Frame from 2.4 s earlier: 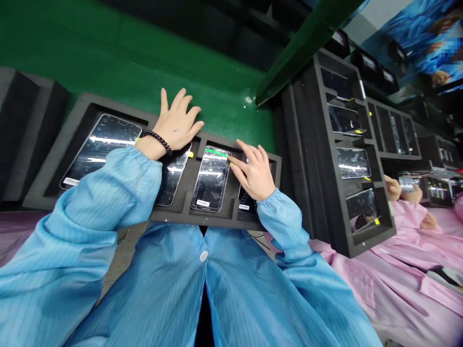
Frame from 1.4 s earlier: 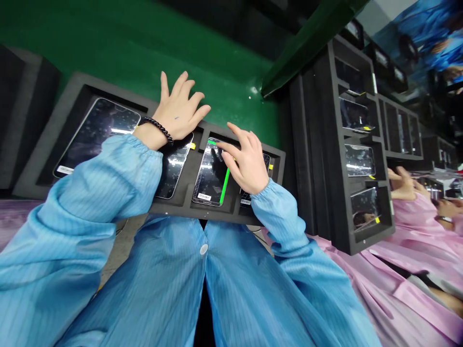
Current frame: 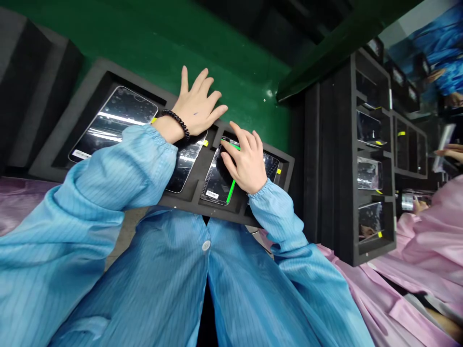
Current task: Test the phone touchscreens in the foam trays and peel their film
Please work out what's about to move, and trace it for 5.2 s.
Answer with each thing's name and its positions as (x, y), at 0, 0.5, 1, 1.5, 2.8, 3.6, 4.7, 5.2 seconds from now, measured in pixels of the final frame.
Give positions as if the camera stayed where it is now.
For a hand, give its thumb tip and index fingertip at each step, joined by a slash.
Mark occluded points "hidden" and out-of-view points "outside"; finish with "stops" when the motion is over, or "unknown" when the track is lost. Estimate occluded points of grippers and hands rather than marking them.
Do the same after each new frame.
left hand: (228, 108)/(234, 103) (227, 106)/(225, 99) (224, 107)/(223, 101) (224, 107)/(222, 100) (227, 107)/(230, 102) (227, 108)/(229, 106) stops
right hand: (221, 152)/(219, 145) (206, 206)/(202, 196) (206, 210)/(202, 200) (237, 216)/(231, 210) (206, 212)/(202, 200) (226, 217)/(219, 205) (208, 214)/(203, 199) (209, 214)/(205, 200)

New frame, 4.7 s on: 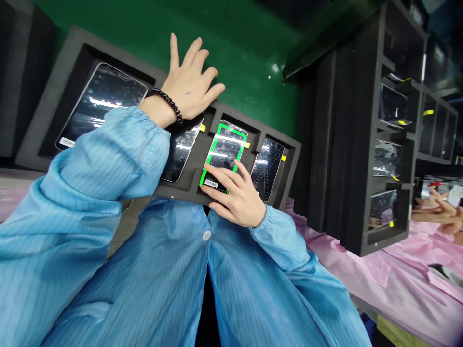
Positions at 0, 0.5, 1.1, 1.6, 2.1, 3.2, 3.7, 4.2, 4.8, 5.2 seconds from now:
right hand: (207, 204)/(202, 189) (208, 203)/(204, 189) (232, 197)/(224, 179) (231, 198)/(223, 187) (210, 202)/(203, 188) unknown

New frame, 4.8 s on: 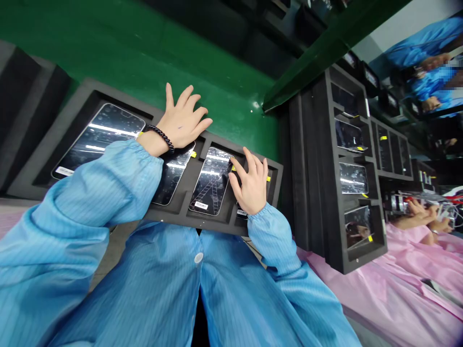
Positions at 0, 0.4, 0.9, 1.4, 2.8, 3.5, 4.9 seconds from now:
right hand: (230, 172)/(230, 159) (227, 177)/(226, 165) (218, 192)/(216, 178) (209, 205)/(206, 191) (213, 157)/(211, 150) (214, 185)/(211, 174) (273, 208)/(289, 190)

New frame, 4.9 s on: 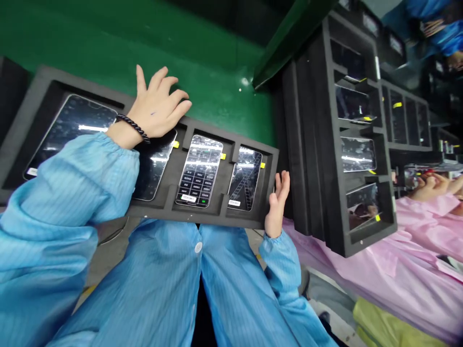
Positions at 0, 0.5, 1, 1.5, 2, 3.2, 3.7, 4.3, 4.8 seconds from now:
left hand: (189, 101)/(191, 102) (189, 102)/(191, 102) (189, 104)/(194, 102) (190, 105)/(193, 101) (191, 106)/(195, 99) (190, 106)/(194, 107) (194, 106)/(186, 102) (195, 109)/(188, 100) (191, 100)/(187, 95)
right hand: (269, 194)/(286, 174) (266, 175)/(263, 162) (259, 174)/(256, 164) (251, 189)/(247, 177) (239, 208)/(234, 195) (241, 166)/(239, 158) (243, 190)/(241, 178) (248, 211)/(243, 197) (258, 230)/(253, 213)

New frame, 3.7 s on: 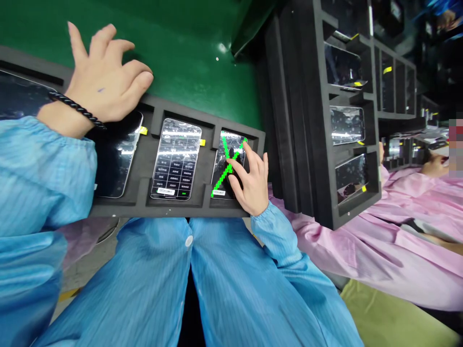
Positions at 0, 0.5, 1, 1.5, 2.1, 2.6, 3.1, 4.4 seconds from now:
left hand: (154, 74)/(149, 74) (155, 78)/(151, 72) (149, 66)/(149, 66) (136, 157)/(142, 101) (189, 159)/(195, 137) (168, 164)/(170, 128) (160, 169)/(156, 135) (160, 215)/(163, 177)
right hand: (229, 174)/(227, 162) (236, 195)/(231, 182) (248, 214)/(242, 198) (251, 160)/(251, 140) (250, 163)/(245, 148) (248, 178)/(254, 155) (246, 174)/(253, 153) (231, 199)/(230, 175)

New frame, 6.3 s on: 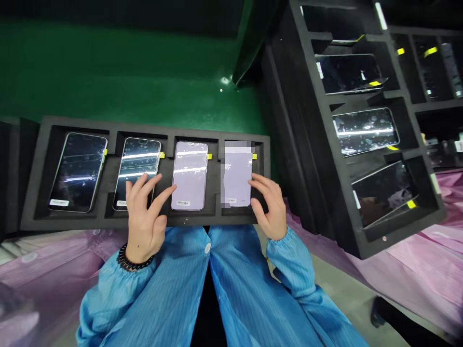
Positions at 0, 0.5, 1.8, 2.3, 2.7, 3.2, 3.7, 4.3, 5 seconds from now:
smartphone: (237, 173) (239, 176) (223, 223) (226, 245) (229, 246) (236, 220) (237, 234) (242, 239) (244, 233)
clear protective film with yellow tab: (237, 173) (239, 176) (227, 243) (226, 272) (228, 276) (236, 226) (219, 240) (185, 232) (186, 227)
left hand: (164, 216)/(175, 184) (239, 184)/(234, 176) (215, 213)/(217, 192) (214, 237)/(220, 216) (214, 239)/(223, 215) (242, 207)/(242, 191) (227, 220)/(240, 205) (226, 220)/(242, 210) (231, 219)/(244, 215)
right hand: (253, 197)/(247, 180) (262, 169)/(266, 147) (264, 263)/(253, 244) (273, 307)/(260, 272) (278, 311)/(263, 274) (244, 205)/(242, 213) (248, 169)/(233, 190) (291, 162)/(235, 192) (284, 161)/(238, 186)

